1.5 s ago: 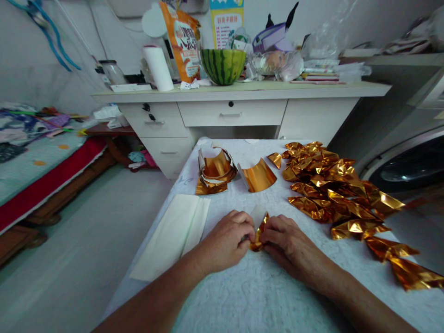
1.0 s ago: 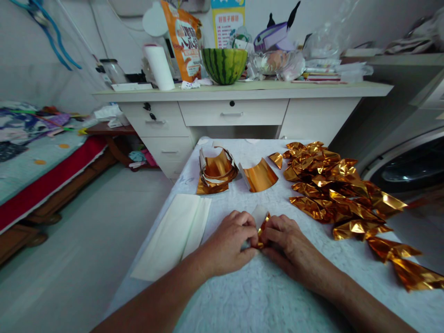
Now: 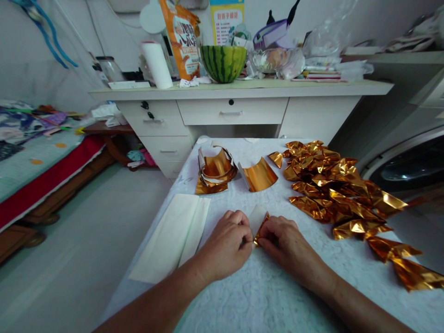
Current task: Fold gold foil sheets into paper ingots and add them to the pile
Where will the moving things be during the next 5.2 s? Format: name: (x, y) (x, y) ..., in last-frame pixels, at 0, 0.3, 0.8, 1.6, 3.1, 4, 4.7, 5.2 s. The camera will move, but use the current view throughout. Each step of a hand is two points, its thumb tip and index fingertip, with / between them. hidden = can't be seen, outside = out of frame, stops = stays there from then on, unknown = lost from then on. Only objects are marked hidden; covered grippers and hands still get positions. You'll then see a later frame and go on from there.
left hand: (250, 243)/(251, 250) (247, 243)/(250, 249) (247, 243)/(250, 243) (252, 243)/(251, 244) (250, 243)/(252, 244) (260, 241)/(262, 240) (259, 240)/(254, 209) (256, 240)/(253, 203)
right hand: (261, 239)/(263, 244) (262, 239)/(262, 243) (263, 237)/(262, 240) (263, 237)/(262, 243) (273, 236)/(261, 206) (273, 223)/(271, 224) (269, 223)/(268, 222) (271, 222)/(272, 228)

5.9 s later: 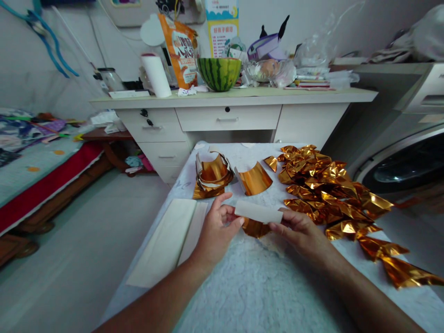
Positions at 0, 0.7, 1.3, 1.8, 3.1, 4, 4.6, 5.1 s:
partly folded gold foil sheet: (257, 219) (255, 221) (252, 226) (250, 231) stops
left hand: (245, 218)/(232, 195) (241, 215)/(240, 214) (239, 222)/(241, 214) (240, 218)/(247, 214) (240, 246)/(245, 244) (241, 244)/(248, 249) (243, 244)/(247, 250) (245, 246)/(247, 249)
right hand: (269, 225)/(267, 225) (263, 229)/(266, 227) (267, 235)/(264, 223) (279, 256)/(259, 239) (267, 245)/(257, 250) (255, 245)/(255, 250) (254, 243)/(255, 247) (253, 242)/(255, 246)

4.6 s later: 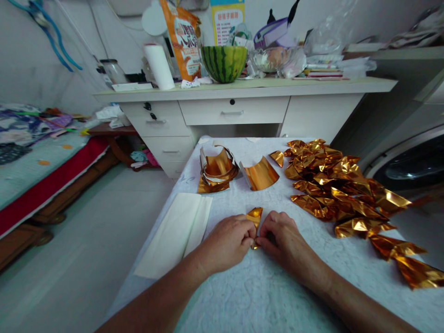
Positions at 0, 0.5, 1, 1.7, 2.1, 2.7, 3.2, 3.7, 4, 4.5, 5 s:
left hand: (249, 239)/(253, 245) (251, 241)/(253, 244) (253, 244)/(254, 243) (253, 243)/(255, 242) (253, 243)/(257, 242) (254, 243)/(259, 241) (256, 248)/(259, 241) (247, 243)/(258, 242) (243, 232)/(254, 236) (243, 227)/(250, 227) (245, 228)/(248, 226)
right hand: (259, 238)/(261, 243) (259, 237)/(260, 241) (261, 237)/(261, 239) (261, 235)/(261, 240) (263, 237)/(260, 235) (266, 237)/(262, 224) (277, 231)/(270, 221) (274, 222)/(260, 213) (273, 219)/(268, 224) (274, 225)/(267, 224) (277, 227)/(269, 233)

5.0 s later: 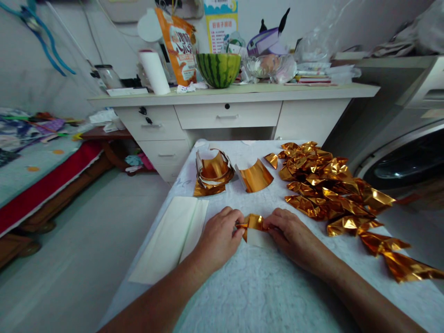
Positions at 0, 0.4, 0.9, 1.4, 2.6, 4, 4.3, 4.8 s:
left hand: (241, 230)/(244, 228) (240, 235)/(249, 232) (241, 227)/(246, 223) (243, 229)/(253, 229) (257, 247)/(259, 244) (264, 246)/(263, 247) (264, 241)/(262, 246) (261, 241)/(260, 244)
right hand: (272, 228)/(264, 234) (288, 242)/(266, 235) (276, 252)/(265, 236) (276, 247)/(261, 235) (286, 245)/(269, 240) (270, 237)/(264, 239) (268, 234)/(264, 237) (268, 233)/(264, 237)

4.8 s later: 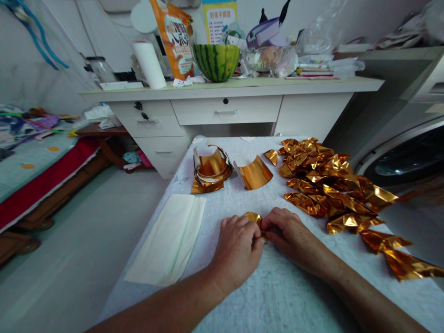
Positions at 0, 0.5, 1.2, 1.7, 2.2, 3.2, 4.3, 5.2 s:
left hand: (259, 239)/(258, 242) (256, 236)/(257, 242) (256, 236)/(257, 241) (256, 238)/(260, 239) (259, 241)/(261, 239) (257, 243)/(261, 239) (234, 221)/(240, 222) (234, 235)/(244, 233)
right hand: (267, 231)/(263, 235) (268, 231)/(263, 235) (270, 232)/(263, 235) (267, 232)/(263, 234) (266, 233)/(263, 234) (271, 232)/(263, 233) (266, 239)/(267, 243) (265, 237)/(264, 245)

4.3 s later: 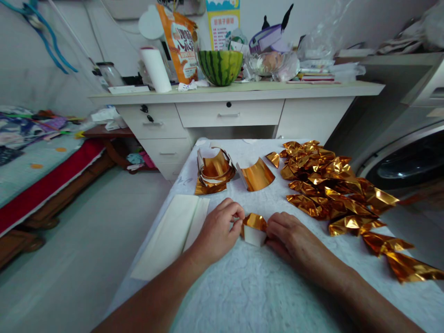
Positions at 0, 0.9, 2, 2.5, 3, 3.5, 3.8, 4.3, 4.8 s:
left hand: (238, 222)/(243, 222) (237, 235)/(247, 233) (250, 234)/(249, 239) (249, 235)/(254, 237) (252, 238)/(258, 237) (250, 236)/(253, 235) (248, 234)/(245, 238) (246, 231)/(244, 228) (244, 229)/(244, 230)
right hand: (269, 240)/(270, 243) (267, 237)/(267, 245) (267, 231)/(267, 241) (268, 232)/(265, 239) (268, 236)/(266, 240) (267, 234)/(265, 240) (266, 231)/(266, 238) (265, 227)/(266, 235) (266, 226)/(265, 225)

